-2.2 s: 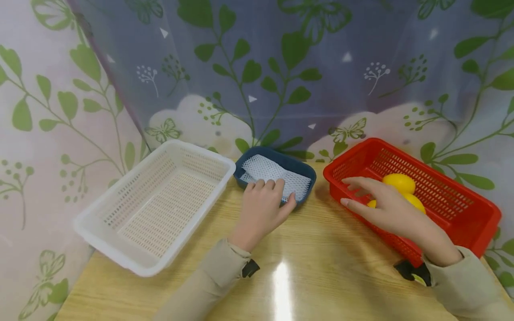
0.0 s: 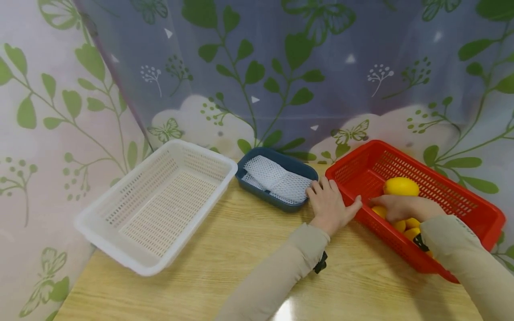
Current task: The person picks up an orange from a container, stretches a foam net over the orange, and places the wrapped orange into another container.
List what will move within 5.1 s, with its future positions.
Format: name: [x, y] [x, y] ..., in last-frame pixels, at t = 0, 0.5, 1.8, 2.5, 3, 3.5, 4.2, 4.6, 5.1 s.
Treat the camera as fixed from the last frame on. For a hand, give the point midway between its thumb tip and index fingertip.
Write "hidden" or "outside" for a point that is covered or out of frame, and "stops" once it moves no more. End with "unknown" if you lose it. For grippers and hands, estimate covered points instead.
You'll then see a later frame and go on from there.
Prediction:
yellow-orange fruit: [387, 218] [386, 217] [388, 189] [367, 190] [347, 203] [322, 221] [299, 243] [297, 247] [295, 254]
left hand: [340, 191] [339, 190] [346, 194] [319, 222] [301, 244] [294, 248] [293, 246] [295, 247] [300, 250]
right hand: [372, 212] [372, 211] [373, 187] [352, 186] [335, 196] [314, 216] [295, 232] stops

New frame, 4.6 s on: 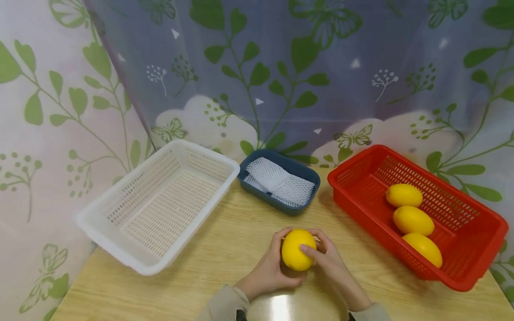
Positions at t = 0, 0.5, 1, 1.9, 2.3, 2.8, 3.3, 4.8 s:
right hand: [299, 236] [299, 237] [300, 236] [295, 242] [295, 241] [294, 244] [292, 245] [294, 193]

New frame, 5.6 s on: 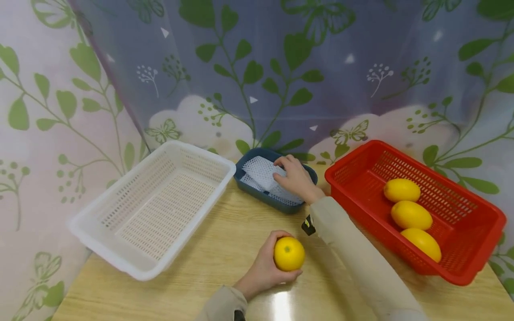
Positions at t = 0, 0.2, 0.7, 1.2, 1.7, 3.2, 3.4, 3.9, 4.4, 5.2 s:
white foam net sleeve: [263, 172] [263, 172] [263, 172] [267, 168] [274, 160] [291, 162] [289, 170] [275, 210] [279, 235] [296, 269]
left hand: [294, 249] [295, 248] [294, 248] [295, 249] [295, 249] [277, 222] [272, 213] [282, 211] [284, 226] [283, 236]
right hand: [273, 170] [271, 171] [277, 170] [281, 167] [287, 158] [310, 177] [308, 188] [297, 218] [290, 233] [288, 232]

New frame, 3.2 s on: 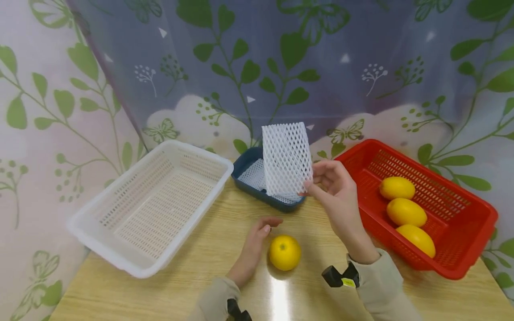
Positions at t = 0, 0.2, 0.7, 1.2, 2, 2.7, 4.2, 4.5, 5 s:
white foam net sleeve: [287, 160] [285, 168] [271, 206] [275, 231] [293, 264] [290, 248] [290, 251] [286, 252] [286, 254]
left hand: [275, 220] [270, 211] [279, 208] [281, 223] [280, 233] [274, 230] [266, 229] [268, 230] [269, 235]
right hand: [306, 175] [305, 185] [293, 215] [287, 229] [285, 229] [294, 224] [300, 226] [294, 228] [294, 232]

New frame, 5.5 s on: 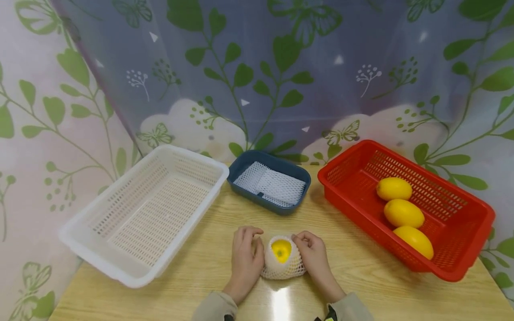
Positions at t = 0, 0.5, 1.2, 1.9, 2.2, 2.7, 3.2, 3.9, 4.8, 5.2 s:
yellow-orange fruit: [282, 255] [283, 255] [282, 254] [278, 249] [278, 249] [271, 244] [273, 247] [275, 253] [280, 248] [278, 245]
white foam net sleeve: [283, 259] [286, 259] [284, 257] [279, 252] [279, 253] [273, 250] [274, 258] [276, 262] [281, 254] [279, 250]
left hand: [262, 231] [290, 248] [286, 249] [281, 245] [282, 244] [274, 239] [275, 242] [272, 237] [276, 239] [270, 235]

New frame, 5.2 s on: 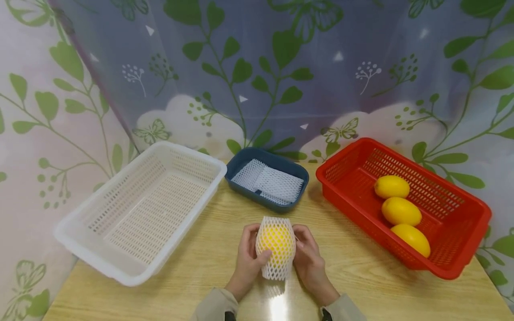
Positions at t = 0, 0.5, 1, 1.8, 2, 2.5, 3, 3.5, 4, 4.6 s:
yellow-orange fruit: [275, 243] [280, 243] [280, 243] [275, 244] [276, 243] [270, 236] [241, 233] [205, 211] [180, 175] [168, 167]
white foam net sleeve: [276, 248] [281, 247] [280, 245] [276, 246] [276, 247] [272, 242] [243, 239] [207, 216] [182, 176] [168, 168]
left hand: [268, 233] [267, 233] [266, 233] [268, 231] [271, 231] [277, 227] [249, 223] [215, 202] [191, 170] [176, 167]
right hand: [292, 233] [295, 233] [298, 233] [289, 232] [289, 232] [285, 226] [271, 210] [231, 196] [209, 191] [209, 192]

